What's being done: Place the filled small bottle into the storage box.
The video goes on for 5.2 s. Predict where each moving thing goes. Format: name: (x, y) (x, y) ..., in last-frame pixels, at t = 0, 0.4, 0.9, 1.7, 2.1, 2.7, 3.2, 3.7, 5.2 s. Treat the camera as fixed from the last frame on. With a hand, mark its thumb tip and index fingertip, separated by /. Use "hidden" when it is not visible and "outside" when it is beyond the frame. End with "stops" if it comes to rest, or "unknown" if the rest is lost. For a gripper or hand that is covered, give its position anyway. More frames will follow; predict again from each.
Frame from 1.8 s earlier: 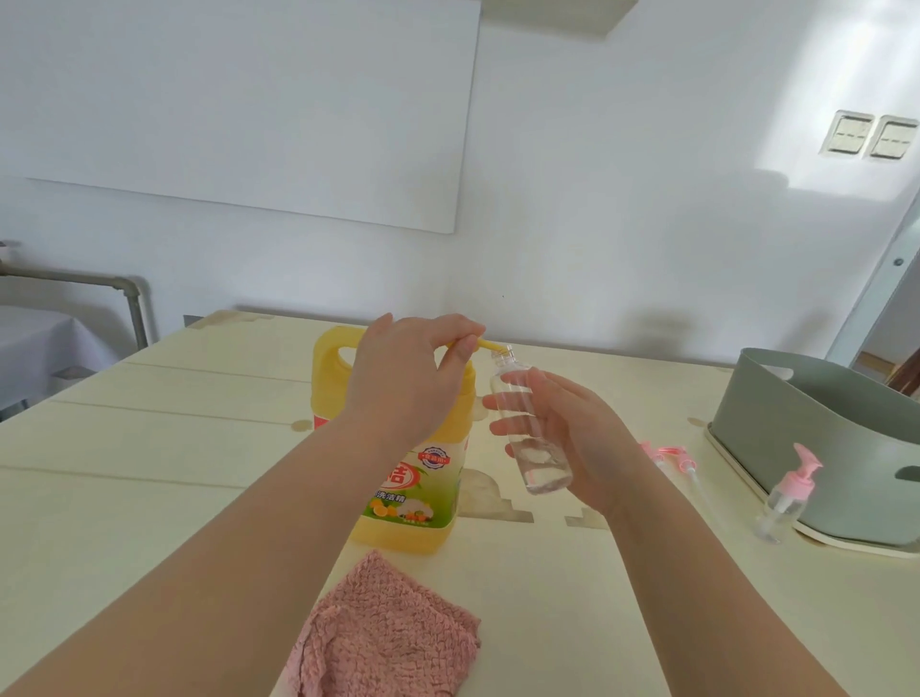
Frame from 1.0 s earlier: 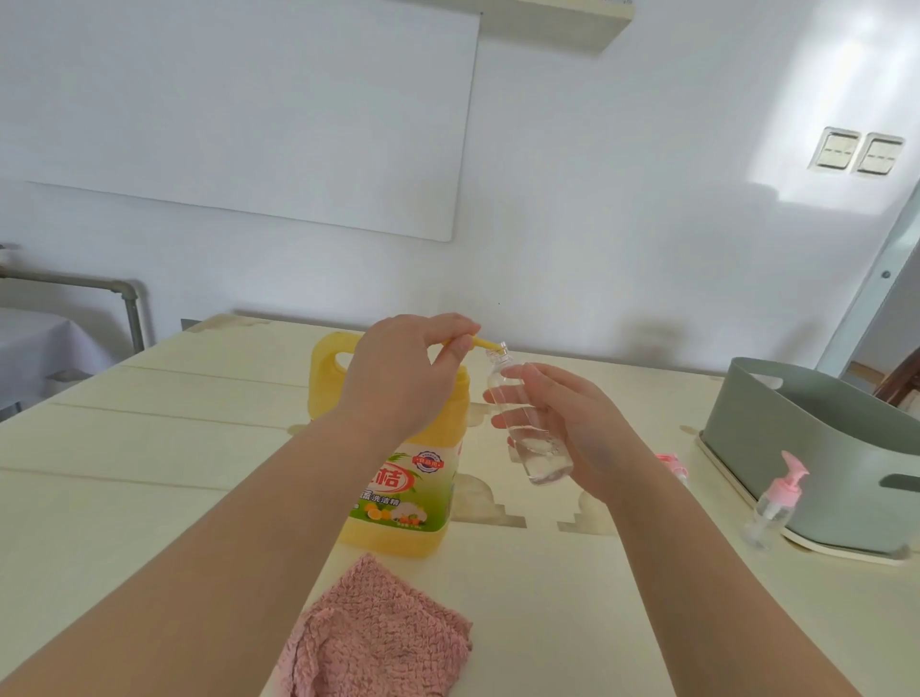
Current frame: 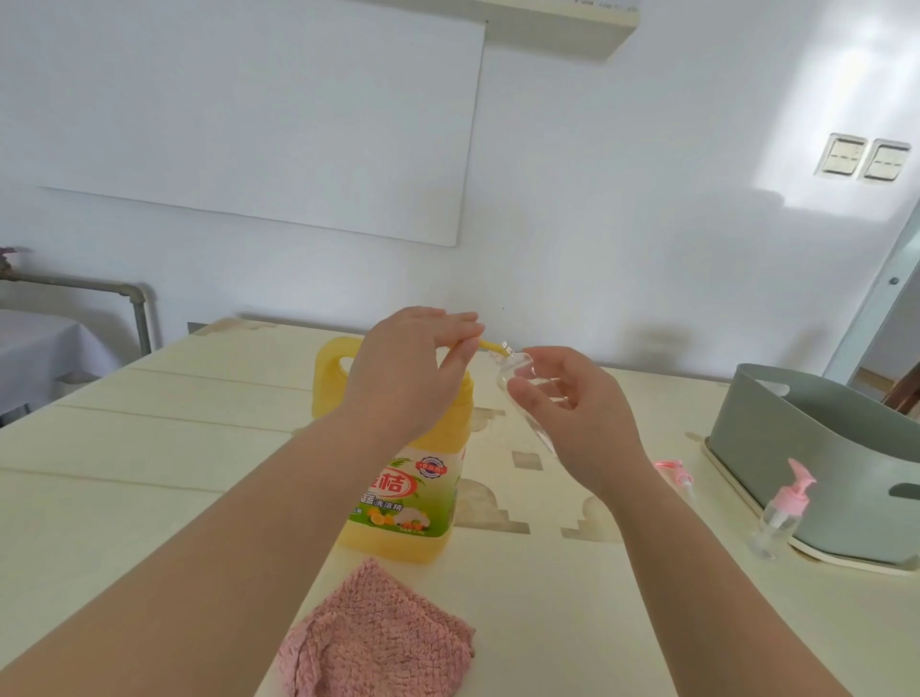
left hand: (472, 329)/(483, 313) (469, 349)/(484, 339) (467, 339)/(481, 325) (475, 348)/(484, 339) (475, 328)/(484, 312) (465, 357)/(477, 346) (470, 341)/(479, 328) (465, 356)/(476, 348) (472, 338)/(483, 326)
right hand: (511, 377)/(519, 355) (500, 397)/(519, 363) (494, 403)/(518, 362) (492, 411)/(512, 364) (495, 395)/(516, 350) (492, 413)/(513, 367) (492, 397)/(513, 357) (491, 412)/(510, 368) (495, 396)/(513, 355)

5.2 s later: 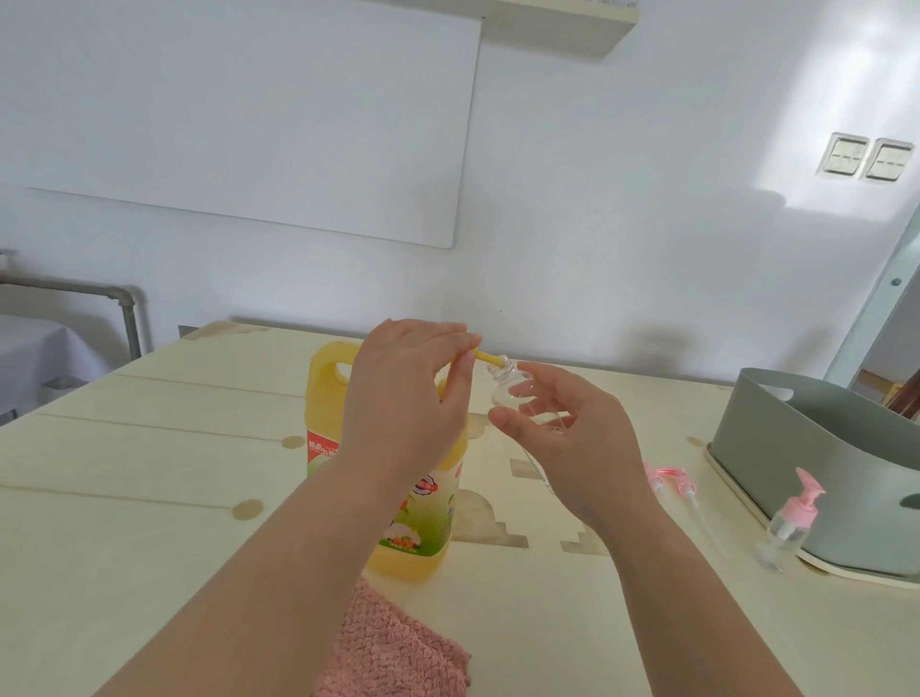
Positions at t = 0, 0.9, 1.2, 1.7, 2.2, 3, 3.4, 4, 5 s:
left hand: (466, 347)/(478, 334) (461, 370)/(477, 355) (463, 358)/(477, 335) (458, 392)/(475, 355) (467, 339)/(484, 331) (473, 358)/(480, 348) (481, 342)/(490, 335) (475, 358)/(488, 347) (472, 360)/(479, 342)

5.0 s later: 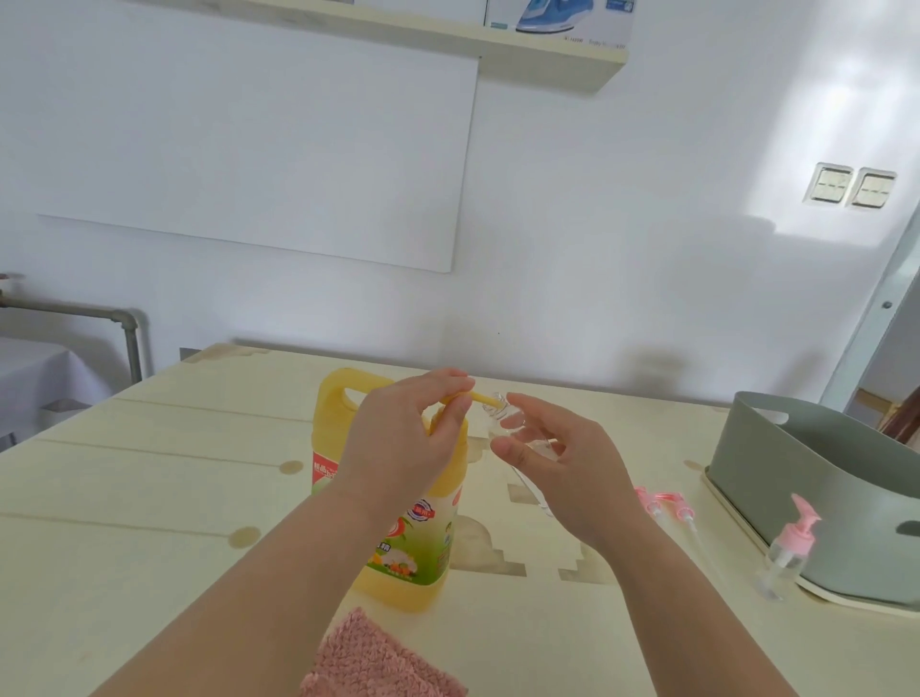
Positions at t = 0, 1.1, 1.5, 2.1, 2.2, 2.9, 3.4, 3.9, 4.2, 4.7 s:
small clear plastic bottle: (528, 451) (527, 456) (525, 451) (528, 458) (527, 458) (518, 456) (522, 450) (523, 440) (514, 434) (515, 437)
yellow detergent jug with pump: (388, 487) (387, 492) (385, 492) (385, 490) (385, 491) (383, 496) (378, 499) (371, 503) stops
left hand: (468, 390)/(475, 372) (467, 387)/(476, 373) (467, 379)/(476, 371) (467, 399)/(477, 392) (468, 397)/(476, 393) (462, 371)/(459, 402) (483, 389)/(478, 369) (478, 371)/(467, 375) (473, 364)/(449, 376) (467, 374)/(458, 375)
right hand: (492, 438)/(500, 395) (491, 440)/(500, 398) (489, 433)/(500, 390) (489, 445)/(500, 402) (491, 445)/(500, 403) (492, 435)/(492, 400) (497, 429)/(494, 393) (492, 416)/(491, 381) (485, 409)/(482, 377) (485, 416)/(495, 393)

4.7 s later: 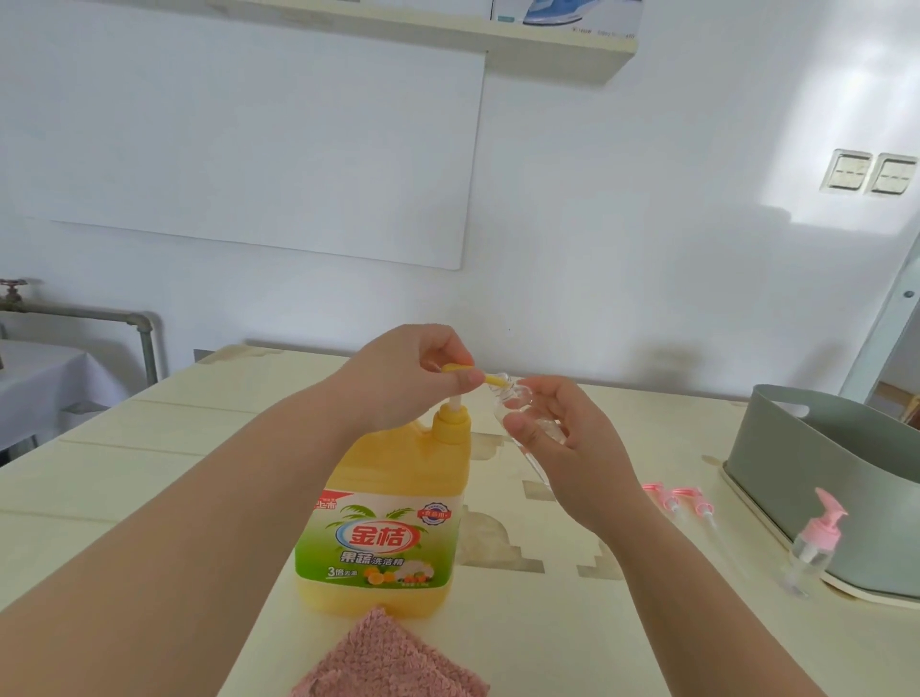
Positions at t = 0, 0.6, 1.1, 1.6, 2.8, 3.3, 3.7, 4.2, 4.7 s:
small clear plastic bottle: (533, 433) (530, 439) (533, 432) (536, 434) (535, 437) (531, 453) (529, 441) (528, 452) (535, 439)
left hand: (485, 370)/(475, 371) (492, 389)/(477, 374) (478, 367)/(480, 367) (479, 349)/(486, 359) (483, 365)/(489, 360) (471, 370)/(487, 378) (482, 364)/(496, 362) (472, 370)/(485, 379) (483, 365)/(497, 374)

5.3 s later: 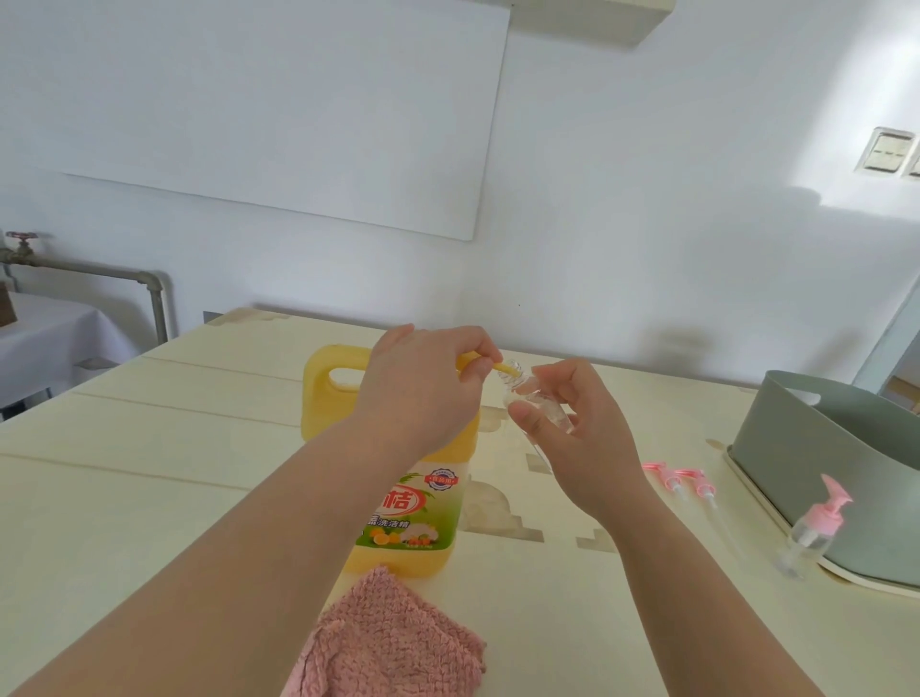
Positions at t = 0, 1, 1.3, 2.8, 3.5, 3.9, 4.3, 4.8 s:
left hand: (486, 340)/(500, 347) (487, 338)/(492, 341) (495, 334)/(498, 343) (487, 343)/(494, 335) (490, 351)/(497, 350) (492, 333)/(507, 328) (488, 344)/(503, 346) (486, 338)/(500, 334)

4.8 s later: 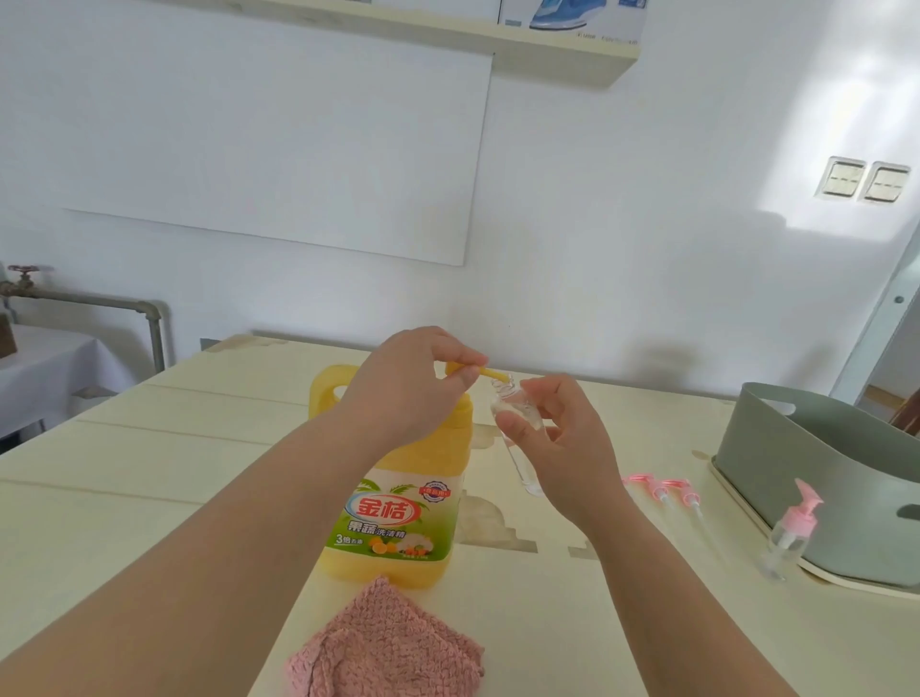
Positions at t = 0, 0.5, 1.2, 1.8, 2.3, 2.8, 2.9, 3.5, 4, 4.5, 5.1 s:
left hand: (476, 356)/(489, 353) (469, 370)/(487, 356) (473, 360)/(492, 345) (466, 372)/(485, 362) (466, 367)/(487, 351) (468, 365)/(488, 353) (467, 358)/(486, 343) (462, 386)/(483, 374) (468, 366)/(489, 349) (460, 388)/(481, 377) (464, 376)/(485, 355)

